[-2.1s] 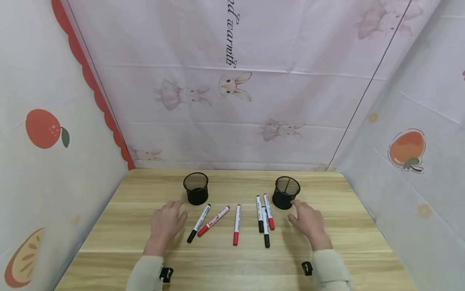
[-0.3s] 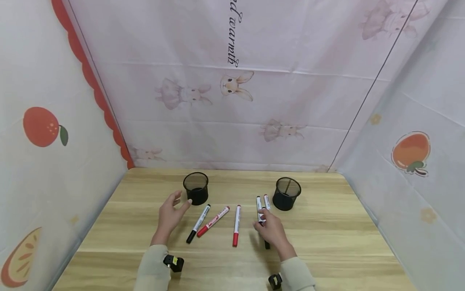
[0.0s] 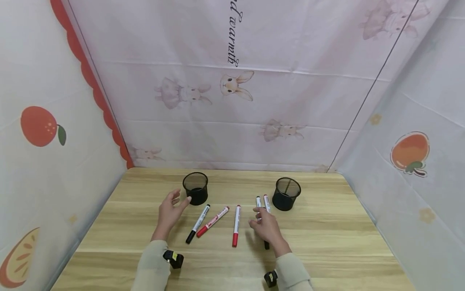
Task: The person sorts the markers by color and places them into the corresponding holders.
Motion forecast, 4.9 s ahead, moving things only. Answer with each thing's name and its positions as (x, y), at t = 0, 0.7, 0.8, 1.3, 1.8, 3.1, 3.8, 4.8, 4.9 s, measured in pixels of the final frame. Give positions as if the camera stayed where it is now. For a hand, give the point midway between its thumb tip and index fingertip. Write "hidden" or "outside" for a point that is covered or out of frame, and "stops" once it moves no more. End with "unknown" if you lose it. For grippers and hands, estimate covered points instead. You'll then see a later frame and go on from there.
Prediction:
white marker with red cap: (237, 226) (237, 226) (237, 226) (237, 226) (237, 226) (235, 224) (235, 224) (238, 209) (238, 207)
left hand: (182, 192) (181, 186) (181, 186) (183, 185) (185, 183) (191, 181) stops
right hand: (248, 215) (241, 214) (240, 214) (235, 214) (234, 214) (231, 218) (232, 219) (236, 203) (236, 201)

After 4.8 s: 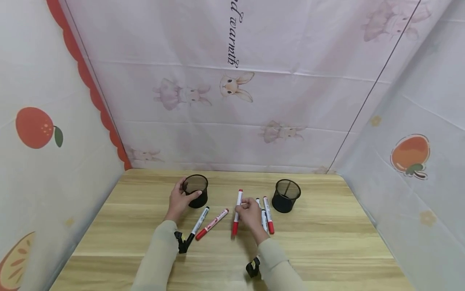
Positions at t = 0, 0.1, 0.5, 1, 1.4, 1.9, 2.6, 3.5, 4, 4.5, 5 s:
white marker with red cap: (238, 212) (237, 209) (236, 201) (236, 194) (232, 189) (226, 182) (220, 179) (210, 184) (205, 186) (198, 190) (198, 190)
right hand: (236, 205) (236, 203) (235, 196) (235, 189) (232, 186) (227, 179) (222, 179) (211, 183) (207, 187) (207, 187) (208, 193)

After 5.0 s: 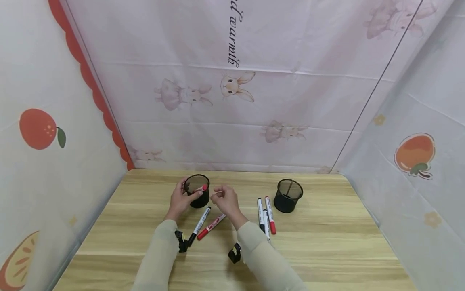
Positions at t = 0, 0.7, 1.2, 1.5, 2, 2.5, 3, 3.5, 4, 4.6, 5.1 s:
white marker with red cap: (214, 224) (214, 224) (214, 224) (214, 224) (214, 226) (224, 232) (223, 229) (221, 226) (222, 208) (225, 196) (227, 189)
right hand: (209, 194) (218, 204) (222, 208) (218, 212) (218, 215) (221, 217) (220, 212) (221, 206) (224, 192) (227, 185) (230, 181)

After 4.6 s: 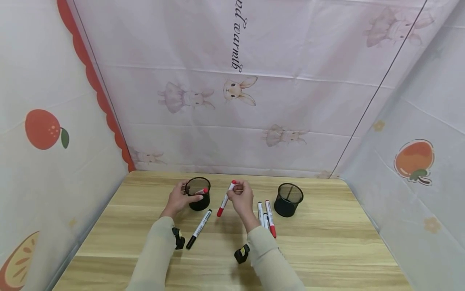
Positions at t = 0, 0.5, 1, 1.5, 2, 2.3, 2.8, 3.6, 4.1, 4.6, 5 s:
white marker with red cap: (226, 199) (228, 191) (230, 186) (228, 182) (223, 182) (220, 182) (214, 185) (210, 187) (207, 188) (202, 191) (202, 191)
right hand: (228, 188) (231, 184) (234, 181) (233, 178) (229, 178) (225, 180) (218, 183) (214, 186) stops

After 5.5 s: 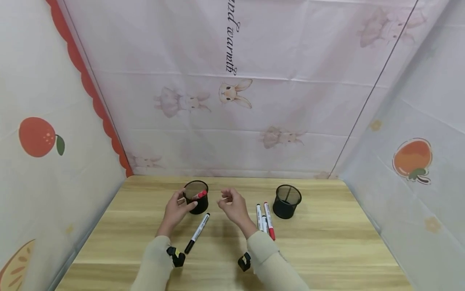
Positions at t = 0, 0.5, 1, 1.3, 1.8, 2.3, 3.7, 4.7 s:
left hand: (188, 195) (189, 201) (195, 212) (199, 215) (210, 216) (217, 215) (198, 206) (191, 199)
right hand: (216, 197) (228, 201) (242, 203) (249, 203) (259, 206) (268, 207) (270, 216) (267, 218)

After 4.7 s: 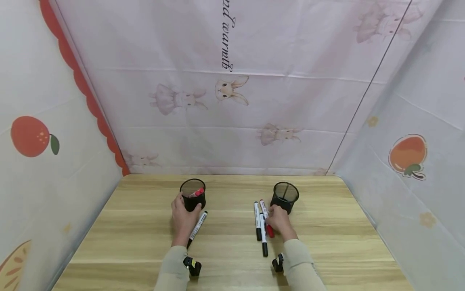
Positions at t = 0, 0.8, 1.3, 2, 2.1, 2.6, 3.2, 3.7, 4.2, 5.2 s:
white marker with red cap: (267, 218) (266, 217) (266, 217) (264, 212) (264, 210) (256, 206) (247, 198) (242, 195) (236, 191) (225, 179)
right hand: (264, 215) (263, 215) (264, 215) (262, 211) (261, 211) (255, 206) (246, 199) (241, 194) (236, 190) (226, 180)

